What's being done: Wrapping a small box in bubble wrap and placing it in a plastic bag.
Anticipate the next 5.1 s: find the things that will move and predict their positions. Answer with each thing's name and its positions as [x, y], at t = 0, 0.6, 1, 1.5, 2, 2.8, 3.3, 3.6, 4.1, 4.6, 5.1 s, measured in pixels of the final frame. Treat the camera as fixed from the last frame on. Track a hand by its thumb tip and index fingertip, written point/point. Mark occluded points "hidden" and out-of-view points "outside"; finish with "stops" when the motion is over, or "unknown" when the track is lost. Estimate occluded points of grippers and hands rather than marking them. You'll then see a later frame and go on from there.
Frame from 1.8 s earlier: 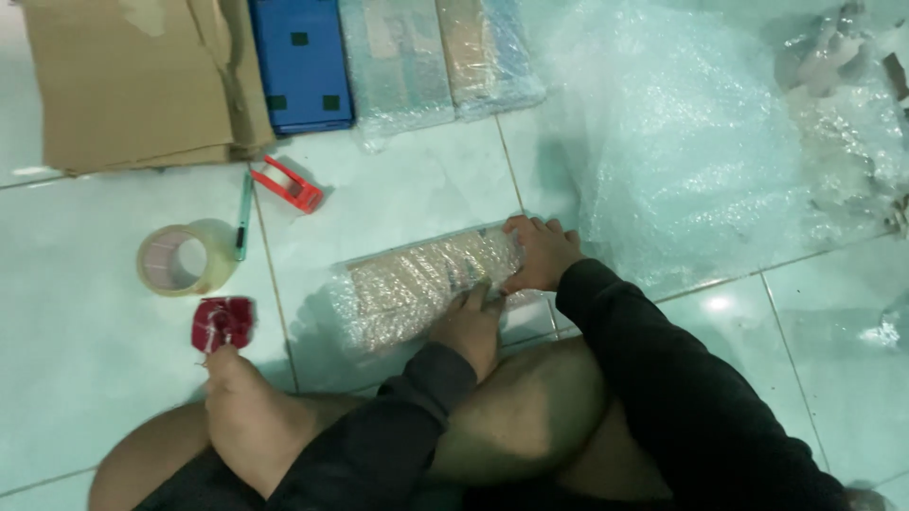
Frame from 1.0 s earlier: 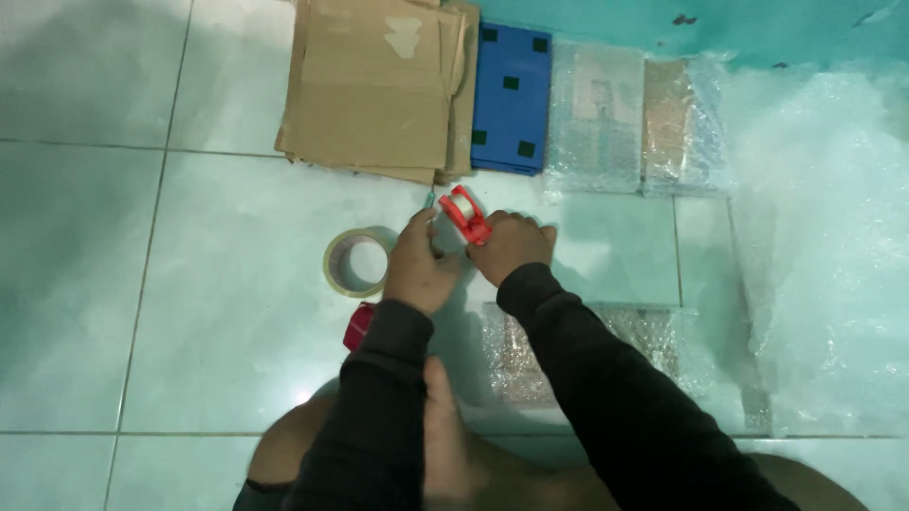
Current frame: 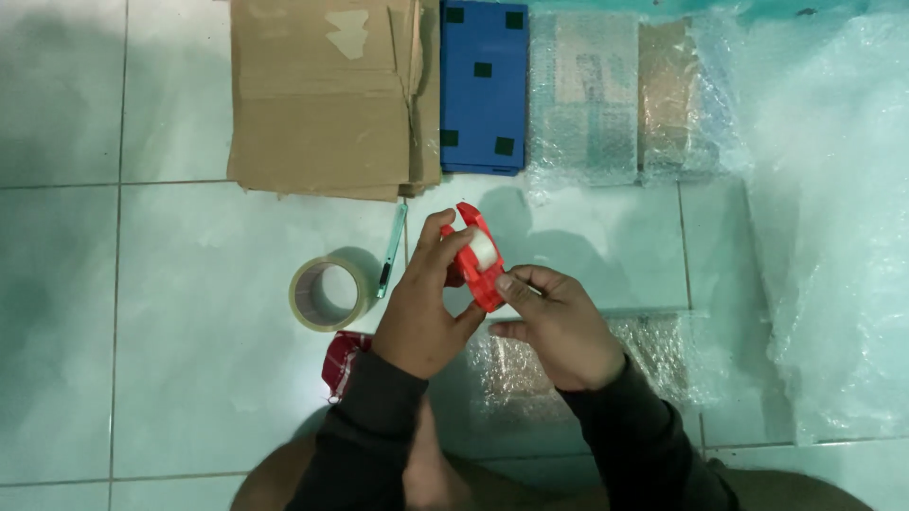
red tape dispenser: [477, 257] [456, 246] [455, 244] [456, 241] [468, 236] [459, 229] [438, 256] [436, 263] [429, 261] stops
left hand: [482, 300]/[472, 226] [469, 289]/[470, 239] [469, 287]/[473, 266] [470, 283]/[472, 263] [473, 281]/[487, 268] [475, 271]/[480, 237] [420, 238]/[407, 215] [416, 233]/[414, 223] [388, 226]/[403, 223] [393, 229]/[401, 220] [384, 236]/[395, 231]
right hand: [499, 271]/[488, 289] [489, 286]/[485, 309] [490, 288]/[484, 309] [490, 292]/[484, 314] [488, 290]/[487, 307] [500, 275]/[496, 299] [473, 298]/[476, 314] [466, 304]/[469, 317] [457, 297]/[456, 312] [446, 302]/[452, 312] [439, 298]/[450, 298]

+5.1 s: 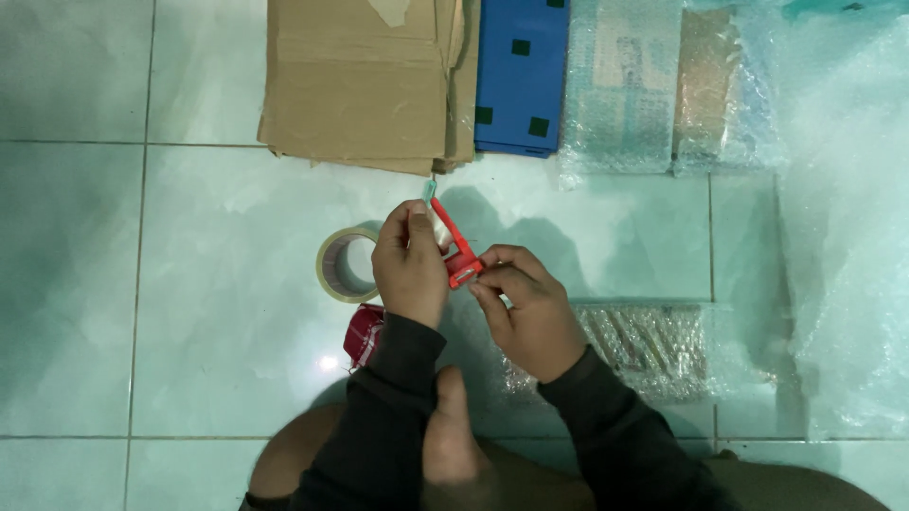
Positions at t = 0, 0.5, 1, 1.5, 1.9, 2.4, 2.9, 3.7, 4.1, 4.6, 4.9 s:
small box in bubble wrap: [605, 351] [605, 351] [605, 351] [605, 351] [601, 361] [590, 341] stops
red tape dispenser: [452, 244] [464, 244] [481, 228] [467, 209] stops
left hand: [412, 213]/[422, 208] [447, 210]/[445, 200] [476, 226]/[428, 198] [486, 308]/[476, 274] [513, 371]/[495, 338] [560, 456]/[528, 396] [554, 446]/[515, 391] [554, 430]/[523, 366] [542, 445]/[522, 379] stops
right hand: [470, 280]/[480, 281] [463, 293]/[516, 227] [487, 270]/[526, 213] [635, 257]/[644, 254] [623, 351]/[621, 324] [569, 351]/[563, 354] [563, 343]/[557, 340] [533, 362]/[533, 351] stops

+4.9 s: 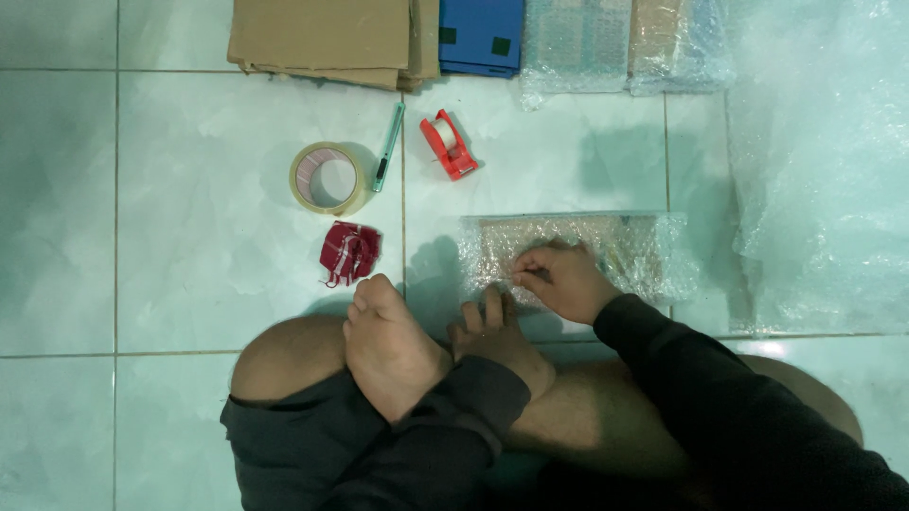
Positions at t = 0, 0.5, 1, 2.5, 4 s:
small box in bubble wrap: [570, 260] [570, 258] [570, 261] [572, 274] [543, 243]
left hand: [526, 351]/[509, 294] [526, 348]/[511, 294] [536, 355]/[513, 297] [509, 297]/[461, 278] [531, 268]/[521, 255]
right hand: [515, 279]/[515, 270] [510, 288]/[510, 274] [507, 284]/[512, 227] [589, 302]/[599, 225] [747, 245]/[772, 218]

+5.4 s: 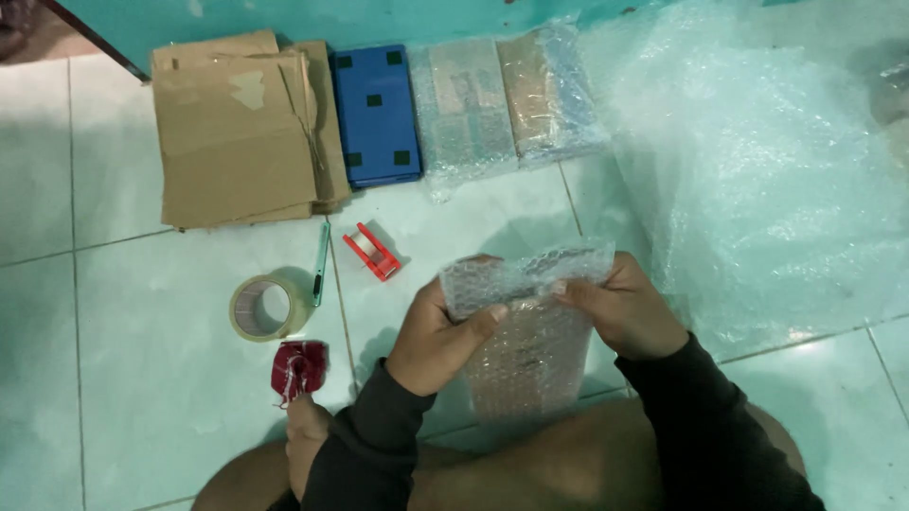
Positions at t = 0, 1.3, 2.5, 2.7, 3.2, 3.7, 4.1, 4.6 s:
small box in bubble wrap: [525, 338] [496, 317] [514, 301] [512, 303] [513, 304] [506, 304] [505, 306] [503, 313]
left hand: [499, 310]/[505, 281] [465, 278]/[458, 293] [475, 255]/[494, 250] [473, 253]/[493, 267] [481, 269]/[493, 276] [473, 275]/[480, 269] [508, 283]/[488, 267] [499, 294]/[486, 290]
right hand: [560, 287]/[545, 276] [553, 291]/[533, 284] [557, 260]/[573, 229] [543, 286]/[553, 237] [527, 294]/[542, 259] [531, 290]/[532, 250] [516, 281]/[557, 247] [536, 302]/[523, 297]

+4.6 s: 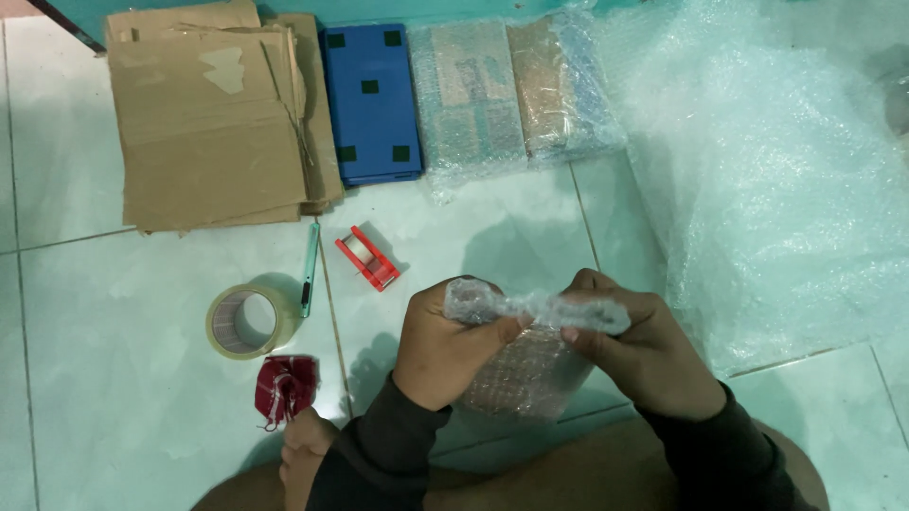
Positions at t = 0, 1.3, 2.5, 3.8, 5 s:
small box in bubble wrap: [527, 346] [515, 355] [509, 343] stops
red tape dispenser: [368, 258] [368, 258] [375, 252] [475, 270] [466, 267]
left hand: [522, 324]/[506, 319] [485, 329]/[480, 344] [361, 261]/[371, 260] [435, 258]/[434, 224] [501, 289]/[425, 235]
right hand: [565, 335]/[549, 328] [587, 323]/[559, 333] [406, 272]/[406, 252] [511, 309]/[509, 318] [502, 297]/[503, 298]

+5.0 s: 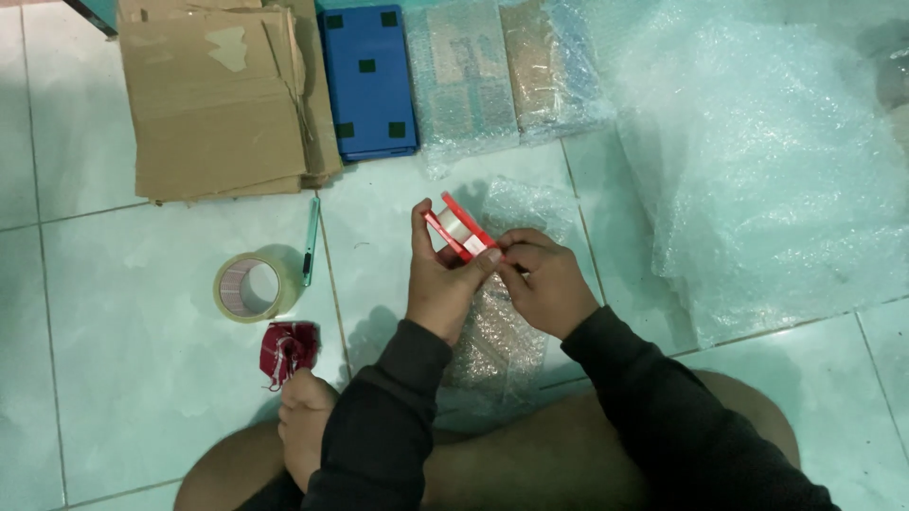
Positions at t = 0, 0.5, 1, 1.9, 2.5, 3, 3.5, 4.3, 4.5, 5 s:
small box in bubble wrap: [504, 305] [504, 305] [492, 294] [487, 295] [489, 296] [496, 295] [495, 296] [489, 294] stops
red tape dispenser: [462, 231] [380, 240] [378, 262] stops
left hand: [495, 254]/[424, 206] [394, 251]/[341, 246] [523, 358]/[527, 323] [520, 336]/[512, 301] [529, 347]/[503, 292] [528, 348]/[492, 297] [529, 348]/[497, 287] [529, 339]/[526, 302] stops
right hand: [496, 264]/[498, 265] [576, 272]/[569, 267] [550, 281]/[547, 274] [538, 282]/[531, 277] [524, 290]/[516, 257] [515, 288]/[511, 258] [516, 288]/[516, 262] [517, 283]/[514, 260] [527, 283]/[519, 255] [516, 290]/[510, 265]

